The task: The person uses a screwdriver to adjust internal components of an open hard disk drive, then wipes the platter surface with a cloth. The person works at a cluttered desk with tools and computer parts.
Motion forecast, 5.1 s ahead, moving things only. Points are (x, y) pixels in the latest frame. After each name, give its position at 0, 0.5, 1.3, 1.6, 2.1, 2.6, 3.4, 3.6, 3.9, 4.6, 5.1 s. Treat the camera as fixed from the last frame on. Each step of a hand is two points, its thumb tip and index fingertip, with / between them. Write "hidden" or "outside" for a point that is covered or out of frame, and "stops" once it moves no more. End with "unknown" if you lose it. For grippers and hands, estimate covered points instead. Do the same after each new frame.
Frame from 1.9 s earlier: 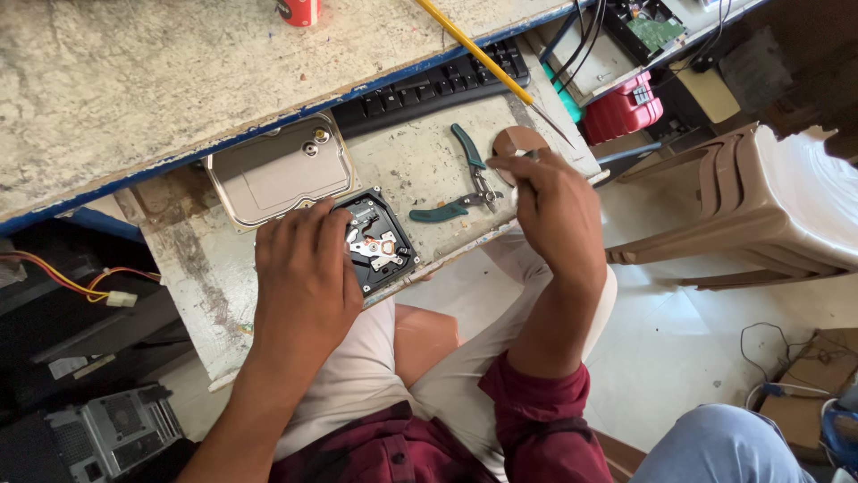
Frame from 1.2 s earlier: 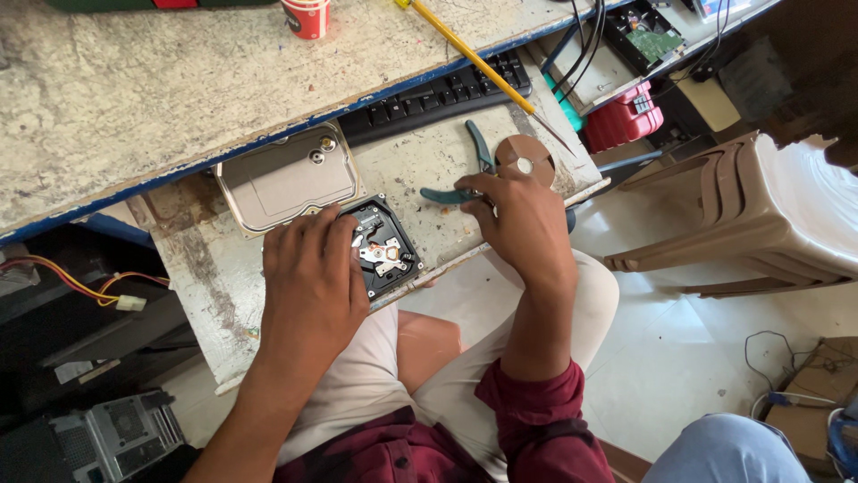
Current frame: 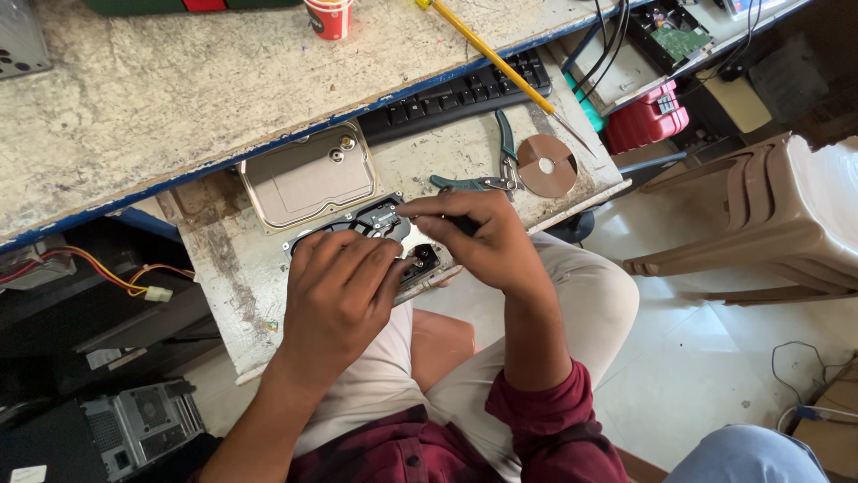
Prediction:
small dark-handled screwdriver: (464, 225) (461, 229) (465, 232) (468, 236) (454, 246) (444, 251) (444, 253) (445, 250) (455, 244) (447, 250) (447, 254)
left hand: (403, 265)/(396, 245) (395, 260)/(389, 250) (393, 263)/(392, 246) (375, 271)/(385, 233) (362, 277)/(371, 213) stops
right hand: (420, 222)/(405, 209) (417, 238)/(406, 210) (423, 240)/(405, 209) (428, 237)/(414, 217) (416, 254)/(404, 236) (411, 256)/(393, 240) (412, 257)/(396, 244) (412, 255)/(396, 241) (427, 239)/(406, 232) (411, 247)/(398, 232) (406, 256)/(401, 232)

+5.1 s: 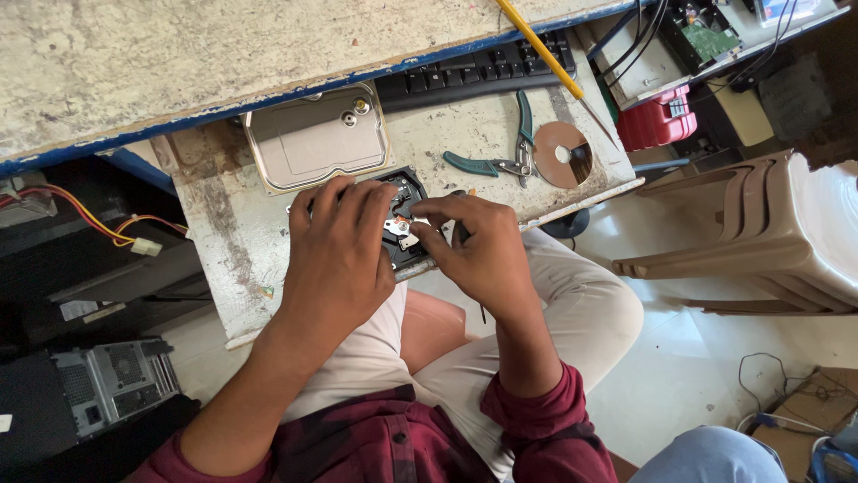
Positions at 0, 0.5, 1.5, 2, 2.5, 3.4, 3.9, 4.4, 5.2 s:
small dark-handled screwdriver: (460, 233) (467, 237) (482, 206) hidden hidden (474, 204) (480, 216) (468, 241) (477, 230)
left hand: (376, 248)/(390, 187) (378, 249)/(391, 191) (401, 255)/(418, 214) (379, 246)/(384, 225) (381, 242)/(383, 229) (360, 243)/(369, 197) (366, 242)/(371, 190) (370, 244)/(370, 194) (370, 246)/(372, 198)
right hand: (418, 231)/(415, 206) (418, 233)/(424, 213) (458, 234)/(436, 213) (492, 207)/(468, 180) (498, 206)/(476, 177) (498, 203)/(504, 184) (469, 223)/(476, 198) (522, 234)/(492, 257) (532, 224)/(500, 248)

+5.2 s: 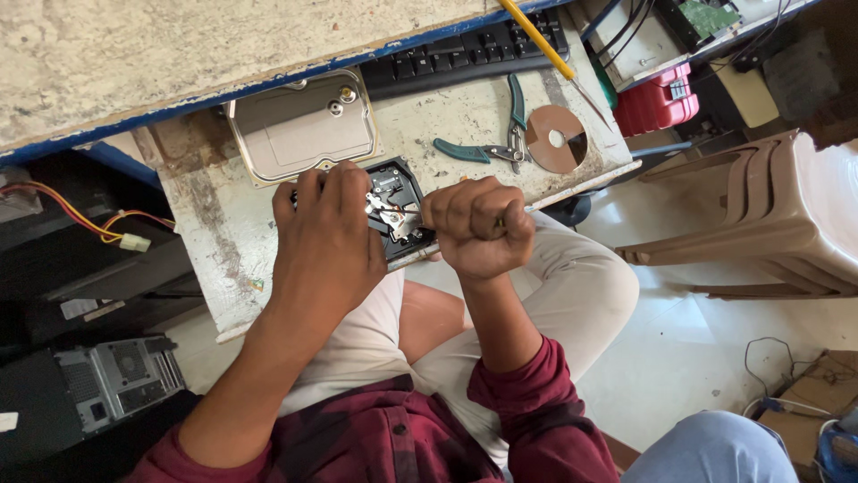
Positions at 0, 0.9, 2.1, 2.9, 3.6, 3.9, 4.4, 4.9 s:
small dark-handled screwdriver: (472, 215) (478, 213) (478, 214) (486, 212) (509, 234) (501, 248) (580, 197) (540, 187)
left hand: (365, 233)/(365, 184) (370, 235)/(386, 188) (372, 233)/(379, 195) (371, 236)/(375, 193) (396, 241)/(411, 195) (395, 239)/(415, 200) (395, 236)/(400, 188) (396, 237)/(397, 187)
right hand: (527, 206)/(497, 233) (537, 193)/(503, 226) (540, 188)/(504, 226) (555, 193)/(516, 230) (572, 228)/(555, 252) (542, 270)/(537, 279) (673, 193)/(612, 191) (620, 170)/(562, 179)

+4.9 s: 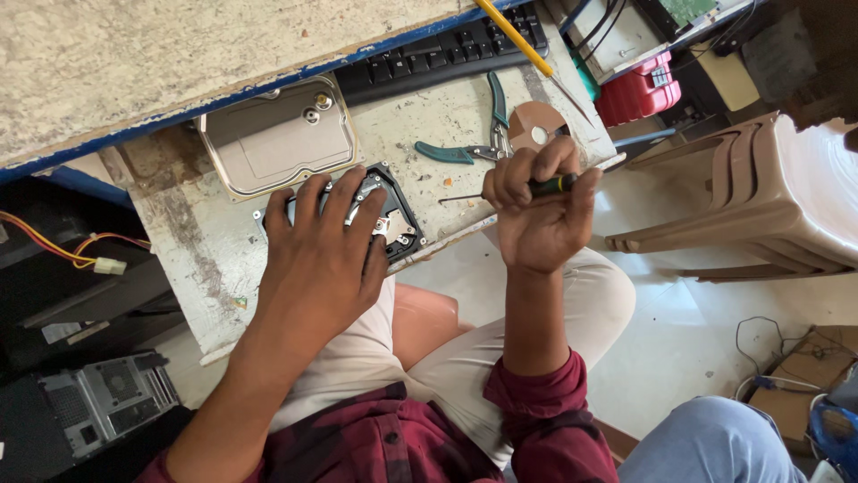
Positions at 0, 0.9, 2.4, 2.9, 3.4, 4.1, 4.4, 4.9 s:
small dark-handled screwdriver: (523, 189) (498, 227) (509, 205) (488, 212) (486, 204) (480, 196) (463, 197) (453, 203)
left hand: (380, 245)/(378, 194) (401, 252)/(386, 236) (379, 232)/(377, 197) (390, 240)/(389, 207) (386, 243)/(389, 213) (411, 282)/(406, 215) stops
right hand: (603, 170)/(545, 181) (597, 211)/(534, 226) (539, 229)/(544, 171) (519, 224)/(532, 170) (469, 210)/(560, 154) (453, 206)/(540, 156) (436, 211)/(505, 162) (428, 216)/(488, 169)

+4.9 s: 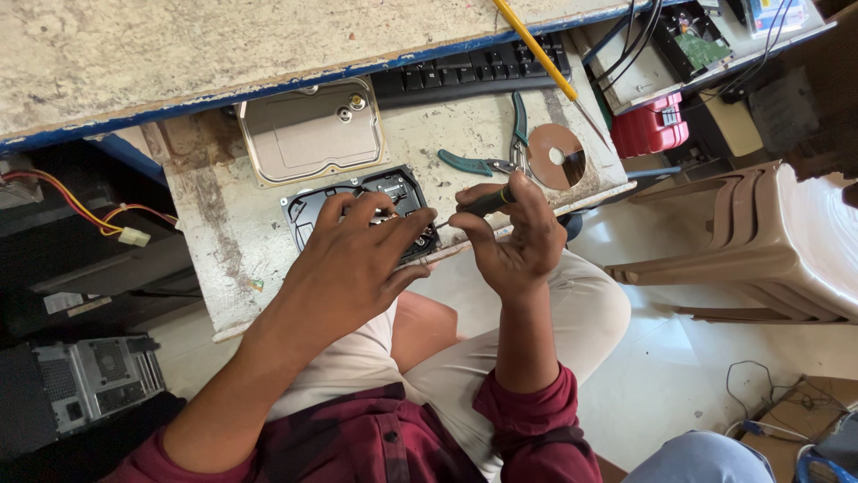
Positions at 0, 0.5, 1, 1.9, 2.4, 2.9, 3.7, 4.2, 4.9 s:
left hand: (429, 276)/(431, 212) (429, 275)/(432, 211) (429, 275)/(431, 212) (428, 275)/(430, 212) (429, 275)/(430, 212) (428, 275)/(430, 211) (427, 274)/(429, 215) (428, 270)/(426, 217) outside/(810, 473)
right hand: (452, 217)/(518, 175) (462, 212)/(508, 167) (459, 208)/(502, 163) (453, 211)/(499, 174) (452, 215)/(496, 181) (456, 215)/(507, 178) (479, 211)/(507, 173) (477, 210)/(509, 170) (483, 209)/(514, 171)

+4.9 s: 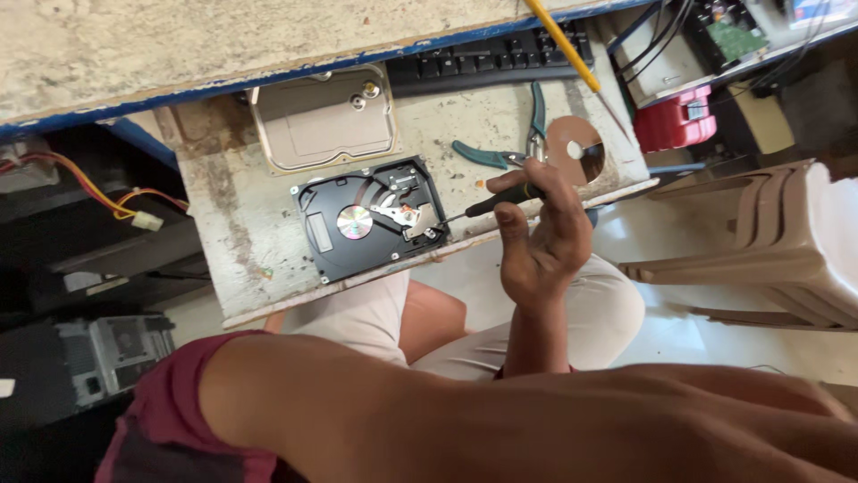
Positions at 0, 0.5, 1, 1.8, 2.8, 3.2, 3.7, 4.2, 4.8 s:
small dark-handled screwdriver: (493, 201) (505, 207) (496, 200) (473, 184) (513, 188) (600, 178) (543, 161) (505, 159) (522, 166)
left hand: outside outside outside/(822, 450) (436, 264)/(413, 170) (439, 275)/(399, 173) (423, 276)/(396, 171) (408, 272)/(385, 163) (342, 195)/(341, 160) (351, 206)/(343, 190)
right hand: (499, 199)/(534, 161) (498, 209)/(535, 171) (478, 204)/(541, 161) (471, 190)/(488, 137) (502, 192)/(558, 150) (586, 180)/(666, 141) (535, 162)/(601, 129) (497, 165)/(557, 126) (503, 175)/(561, 131)

